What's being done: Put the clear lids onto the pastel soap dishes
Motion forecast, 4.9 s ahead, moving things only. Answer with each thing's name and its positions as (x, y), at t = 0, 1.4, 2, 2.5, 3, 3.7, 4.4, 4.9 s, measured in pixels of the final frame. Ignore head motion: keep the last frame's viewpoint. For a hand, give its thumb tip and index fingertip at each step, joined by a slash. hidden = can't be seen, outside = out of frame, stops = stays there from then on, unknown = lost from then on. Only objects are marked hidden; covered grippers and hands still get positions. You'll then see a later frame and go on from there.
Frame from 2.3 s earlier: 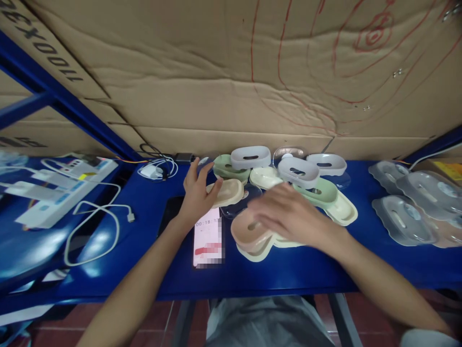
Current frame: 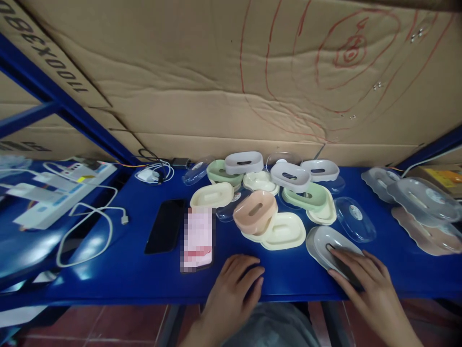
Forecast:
grey soap dish: (334, 250) (357, 196) stops
grey soap dish: (424, 201) (413, 190) (263, 210) (240, 190) (248, 197) (261, 195) stops
clear lid with sticker: (429, 198) (420, 187) (268, 204) (292, 175) (286, 172) stops
cream soap dish base: (312, 247) (319, 260) stops
cream soap dish base: hidden hidden hidden (244, 190) (252, 196) (255, 212) (263, 209) (260, 205)
left hand: (257, 278)/(267, 272) (257, 280)/(268, 275) (261, 235)/(251, 179) (243, 207)/(228, 171) (250, 217)/(237, 180) (254, 220)/(243, 182) (246, 212)/(255, 204) (244, 210)/(251, 198)
right hand: (333, 274)/(330, 251) (399, 201)/(430, 178) (270, 241)/(268, 189) (290, 193)/(305, 163) (271, 222)/(265, 194) (279, 209)/(272, 200) (373, 169)/(391, 166) (367, 174)/(396, 168)

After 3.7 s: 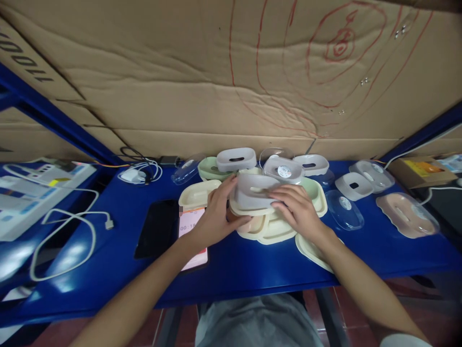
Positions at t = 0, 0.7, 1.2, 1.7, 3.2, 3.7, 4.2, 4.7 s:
grey soap dish: (373, 175) (366, 171) (368, 167) (239, 195) (232, 179) (231, 182) (247, 169) (266, 160)
clear lid with sticker: (376, 172) (370, 168) (370, 163) (248, 188) (272, 167) (271, 178) stops
cream soap dish base: hidden hidden hidden (257, 194) (234, 197) (235, 202) (247, 192) (246, 187)
left hand: (249, 217)/(237, 179) (241, 210)/(249, 201) (239, 207)/(245, 195) (247, 232)/(227, 173) (227, 199)/(206, 165) (229, 203)/(210, 166) (235, 202)/(218, 168) (238, 203)/(234, 188)
right hand: (274, 204)/(267, 196) (360, 163)/(375, 159) (354, 168)/(379, 161) (252, 217)/(242, 170) (265, 184)/(262, 153) (250, 203)/(230, 186) (263, 179)/(251, 171) (279, 170)/(269, 164)

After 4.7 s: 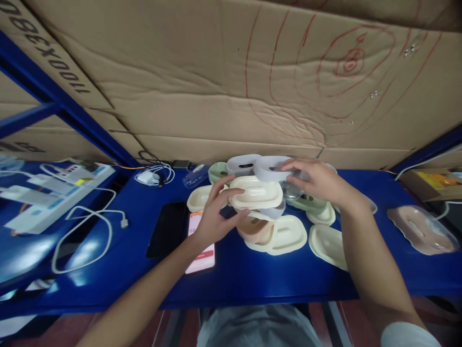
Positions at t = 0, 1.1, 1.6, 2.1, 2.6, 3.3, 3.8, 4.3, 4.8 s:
peach soap dish: (422, 229) (409, 222) (418, 221) (429, 220) (240, 207) (232, 180) (230, 179) (234, 177) (261, 150)
clear lid with sticker: (428, 227) (413, 218) (428, 220) (447, 223) (242, 203) (275, 157) hidden hidden hidden
cream soap dish base: (255, 193) (238, 184) (239, 184) (239, 183) hidden hidden hidden hidden hidden
cream soap dish base: hidden hidden hidden hidden (241, 202) (225, 202) (224, 200) (236, 200) (242, 181)
left hand: (247, 208)/(243, 194) (234, 195)/(231, 181) (238, 198)/(234, 182) (240, 207)/(237, 189) (244, 240)/(209, 188) (231, 200)/(201, 168) (228, 196)/(202, 168) (232, 203)/(202, 166) (238, 199)/(222, 171)
right hand: (288, 177)/(278, 171) (391, 214)/(397, 200) unknown

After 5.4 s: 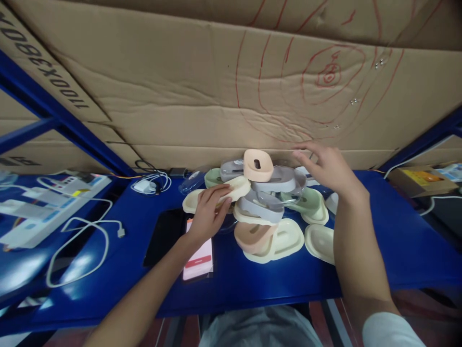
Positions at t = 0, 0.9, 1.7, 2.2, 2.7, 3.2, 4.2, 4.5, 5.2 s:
pink soap dish: (254, 235) (254, 235) (254, 235) (254, 235) (256, 239) (252, 234) (274, 248) (269, 255) (290, 241)
cream soap dish base: (321, 243) (321, 243) (321, 243) (321, 243) (335, 240) (349, 237) stops
cream soap dish base: (234, 189) (233, 189) (231, 190) (233, 191) (206, 194) stops
cream soap dish base: (258, 255) (258, 255) (258, 255) (258, 255) (261, 269) (257, 276) (261, 286) (251, 287) (264, 263)
cream soap dish base: (287, 238) (287, 238) (287, 238) (287, 238) (287, 238) (277, 255) (282, 273) (283, 291) (296, 265)
left hand: (229, 200)/(232, 192) (230, 200)/(230, 193) (238, 208)/(241, 190) (242, 224)/(241, 196) (254, 279)/(264, 260) (251, 273)/(258, 252) (259, 299)/(254, 297) (259, 292)/(260, 284) (272, 284)/(277, 271)
right hand: (295, 154)/(290, 151) (303, 161)/(298, 155) unknown

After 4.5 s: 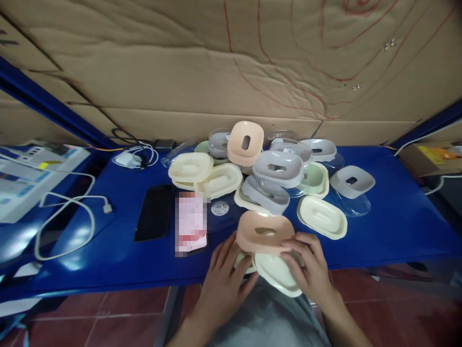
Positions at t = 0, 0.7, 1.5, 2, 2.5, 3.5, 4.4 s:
pink soap dish: (265, 232) (288, 219) (302, 206) (301, 207) (303, 212) (304, 237) (254, 248)
cream soap dish base: (245, 262) (259, 240) (253, 246) stops
cream soap dish base: (278, 271) (293, 245) (301, 230) (300, 230) (315, 238) stops
left hand: (253, 266)/(254, 259) (266, 260)/(273, 248) (205, 239)/(178, 221) (190, 248)/(177, 237) (196, 256)/(177, 240) (241, 273)/(244, 258) (242, 275)/(241, 257)
right hand: (289, 254)/(283, 245) (292, 253)/(299, 228) (308, 225)/(307, 212) (308, 225)/(306, 212) (315, 231)/(314, 222) (310, 255)/(307, 255) (268, 267)/(259, 269)

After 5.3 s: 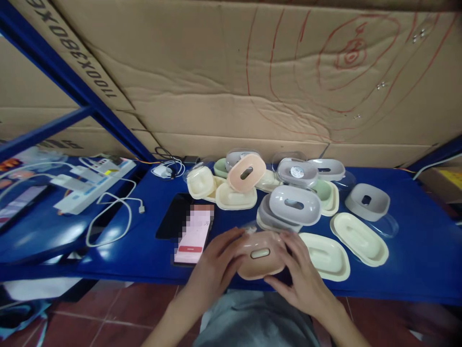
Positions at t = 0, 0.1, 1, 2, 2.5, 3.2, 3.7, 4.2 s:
pink soap dish: (260, 255) (261, 255) (258, 252) (259, 252) (257, 248) (274, 257) hidden hidden
clear lid with sticker: (253, 241) (259, 248) (259, 250) (258, 252) (255, 245) (280, 265) hidden hidden
left hand: (242, 254)/(250, 237) (251, 267)/(259, 252) (250, 274)/(261, 269) (251, 274)/(260, 269) (250, 267)/(255, 252) (247, 282)/(236, 260) (265, 267)/(276, 251) (308, 294)/(316, 274)
right hand: (271, 275)/(270, 249) (271, 273)/(274, 244) (274, 271)/(264, 250) (276, 269)/(264, 252) (273, 265)/(262, 245) (292, 273)/(292, 264) unknown

